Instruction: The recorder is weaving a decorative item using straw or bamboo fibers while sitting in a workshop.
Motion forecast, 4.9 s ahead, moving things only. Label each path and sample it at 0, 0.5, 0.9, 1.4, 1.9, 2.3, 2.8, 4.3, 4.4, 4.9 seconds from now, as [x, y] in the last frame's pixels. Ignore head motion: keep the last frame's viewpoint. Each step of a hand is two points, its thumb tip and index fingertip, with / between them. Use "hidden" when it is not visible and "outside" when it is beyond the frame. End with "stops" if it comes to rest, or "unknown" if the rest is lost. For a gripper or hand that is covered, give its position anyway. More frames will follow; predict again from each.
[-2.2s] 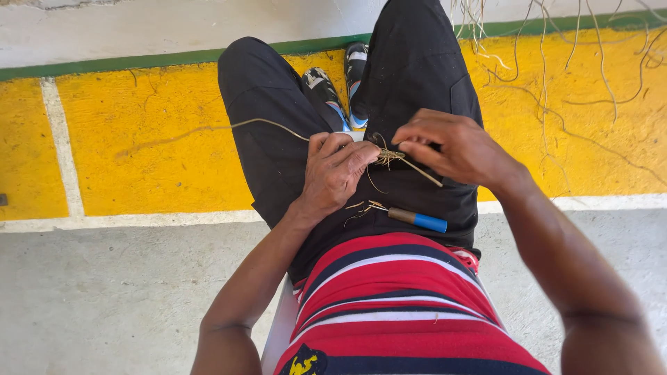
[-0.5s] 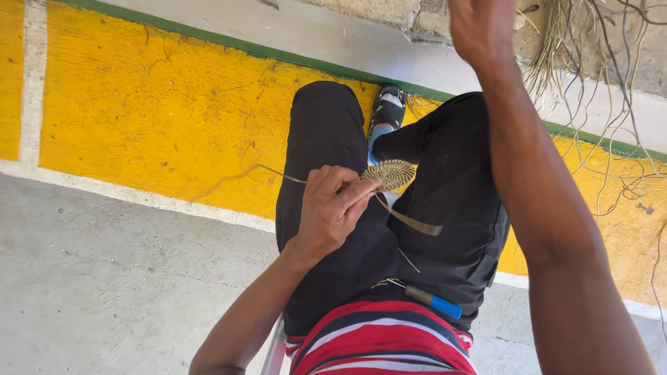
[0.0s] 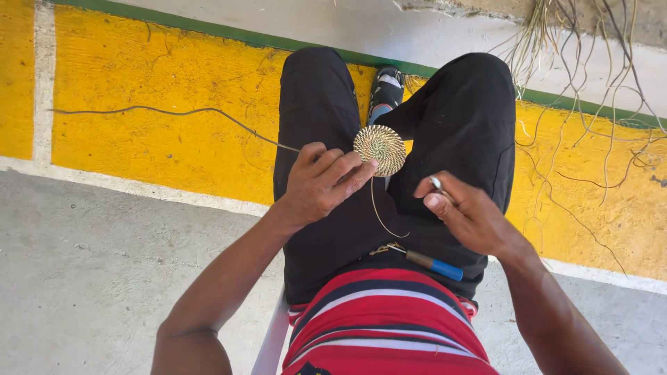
round woven straw disc: [379, 150] [384, 167] [382, 166] [380, 167] [382, 167] [382, 165] [384, 166] [362, 135] [365, 140] [380, 159]
small metal nippers: [437, 184] [410, 215] [399, 209] [419, 190] [409, 214] [403, 206] [407, 203] hidden outside outside
left hand: [361, 177]/[376, 162] [367, 192]/[378, 180] [364, 192]/[378, 181] [362, 190]/[376, 180] [362, 190]/[379, 179] [365, 189]/[379, 179] [364, 189]/[379, 179] [352, 128]/[353, 120] [355, 130]/[356, 122] [374, 148]/[379, 140]
right hand: [429, 195]/[426, 196] [402, 212]/[398, 223] [391, 202]/[385, 214] [406, 191]/[396, 204] [402, 205]/[398, 221] [395, 199]/[391, 213] [390, 199]/[391, 212] unknown

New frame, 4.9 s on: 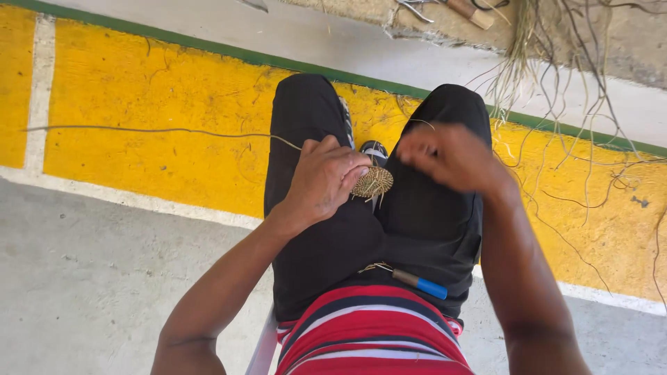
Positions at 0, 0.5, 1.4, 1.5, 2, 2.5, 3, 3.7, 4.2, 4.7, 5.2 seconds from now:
round woven straw disc: [371, 182] [390, 208] [392, 214] [391, 215] [390, 209] [391, 208] [396, 207] [399, 208] [391, 208] [388, 213] [385, 214]
left hand: [365, 173]/[369, 165] [387, 205]/[389, 194] [373, 228]/[369, 218] [375, 223]/[367, 214] [385, 214]/[362, 216] [386, 205]/[386, 196] [395, 202]/[397, 197] [393, 201]/[405, 196] [377, 204]/[396, 195] [368, 215]/[358, 193] [387, 200]/[370, 199]
right hand: [407, 154]/[403, 148] [454, 177]/[471, 155] [409, 228]/[407, 220] [409, 229]/[406, 223] [410, 218]/[410, 211] [408, 213]/[414, 200] [414, 202]/[418, 189] [420, 193]/[418, 187] [403, 208]/[405, 198] [404, 213]/[403, 204] [398, 212]/[398, 205]

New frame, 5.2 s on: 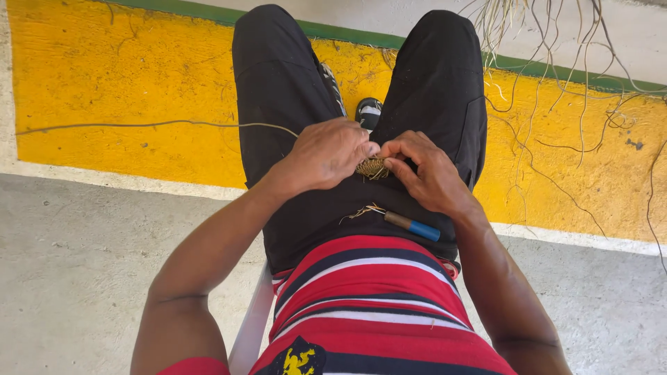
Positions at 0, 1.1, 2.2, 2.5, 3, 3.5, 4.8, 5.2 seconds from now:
round woven straw disc: [373, 167] [375, 134] [386, 135] [392, 135] [388, 129] [381, 130] [363, 118] [364, 110]
awl with blue and brown handle: [411, 226] [411, 226] [403, 165] [397, 167] [397, 164] [396, 220] stops
left hand: [374, 151]/[357, 153] [376, 136]/[371, 125] [388, 137]/[383, 132] [389, 140]/[386, 138] [383, 131]/[378, 126] [373, 130]/[374, 129] [361, 120]/[359, 108] [362, 114]/[359, 101]
right hand: [387, 163]/[387, 156] [422, 189]/[427, 172] [402, 167]/[402, 145] [400, 170]/[399, 148] [405, 170]/[396, 148] [405, 155]/[404, 152] outside outside

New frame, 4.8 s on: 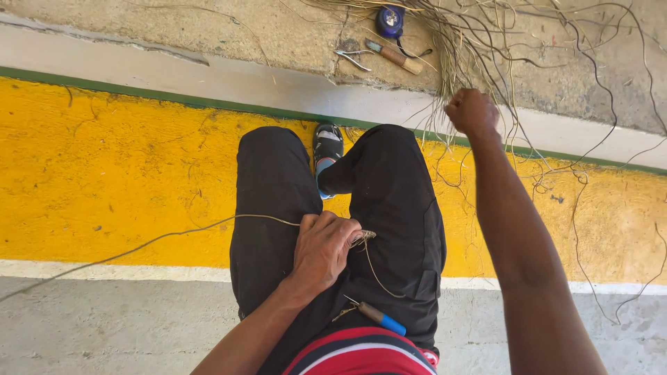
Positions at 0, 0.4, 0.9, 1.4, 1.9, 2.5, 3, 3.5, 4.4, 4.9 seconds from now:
long pale fiber strand: hidden hidden hidden hidden [345, 21] [366, 40] [378, 29] [392, 99] [425, 257] [411, 239]
left hand: [359, 236]/[359, 228] [360, 231]/[358, 221] [363, 231]/[362, 220] [364, 230]/[360, 220] [364, 229]/[360, 219] [362, 230]/[359, 219] [363, 228]/[359, 219] [356, 233]/[356, 225] [364, 222]/[366, 223] [372, 224]/[370, 229]
right hand: [448, 110]/[453, 109] [401, 44]/[400, 42] [353, 17]/[350, 14] [352, 11]/[356, 10] [350, 6]/[349, 8] [372, 41]/[372, 42] [377, 28]/[377, 33] outside [498, 295]/[494, 292] [451, 245]/[450, 233]

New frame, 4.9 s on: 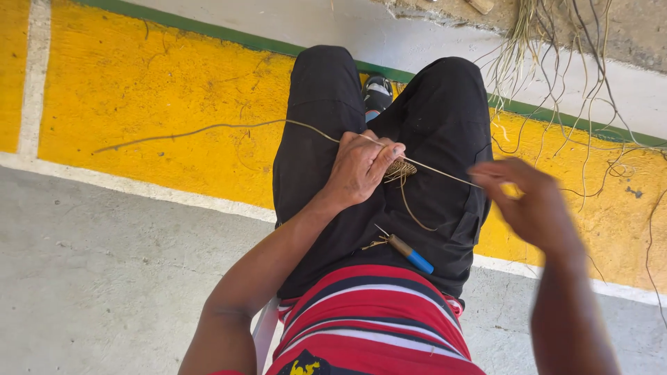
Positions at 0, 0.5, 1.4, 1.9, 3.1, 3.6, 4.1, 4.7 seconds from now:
round woven straw disc: [399, 169] [393, 160] [389, 149] [393, 150] [388, 154] [391, 148] stops
short knife with wooden handle: [479, 4] [479, 4] outside [395, 130] [486, 99] [403, 137] [396, 124] [392, 113]
long pale fiber strand: [438, 172] [390, 115] [395, 177] [382, 212] [394, 214] [386, 210] [381, 203] [375, 198]
left hand: [400, 148]/[398, 159] [395, 144]/[395, 144] [374, 116]/[382, 124] [381, 126]/[383, 132] [370, 125]/[370, 128] [380, 124]/[380, 134] [364, 117]/[372, 133] [363, 122]/[370, 138]
right hand: [480, 183]/[480, 172] [401, 154]/[405, 148] outside [397, 126]/[389, 107] [472, 86]/[471, 69] [397, 119]/[392, 117] [401, 110]/[393, 90] [395, 109]/[391, 88]

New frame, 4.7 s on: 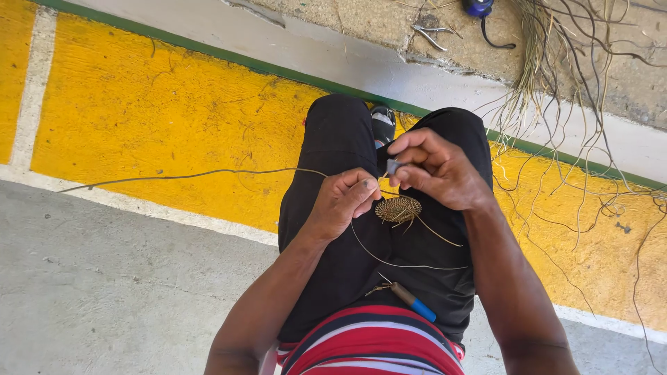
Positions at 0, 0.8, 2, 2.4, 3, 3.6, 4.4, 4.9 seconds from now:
round woven straw disc: [398, 209] [400, 210] [394, 204] [387, 206] [393, 218] [414, 249] [411, 249] [409, 250]
short knife with wooden handle: [396, 169] [400, 172] [485, 46] hidden hidden hidden hidden hidden
long pale fiber strand: [378, 259] [379, 258] [387, 255] [381, 253] [434, 258] [489, 263] [489, 256] [477, 247]
left hand: [370, 182]/[375, 197] [371, 184]/[375, 200] [376, 179]/[378, 188] [377, 181]/[378, 187] [392, 192]/[394, 179] [417, 243]/[414, 230] [418, 245]/[414, 232] [414, 251]/[414, 235]
right hand: [401, 171]/[398, 152] [412, 174]/[403, 162] [477, 57]/[486, 51] [447, 32]/[446, 35] [636, 216]/[627, 222] [437, 250]/[443, 249] [428, 250]/[435, 246] [420, 249]/[429, 249]

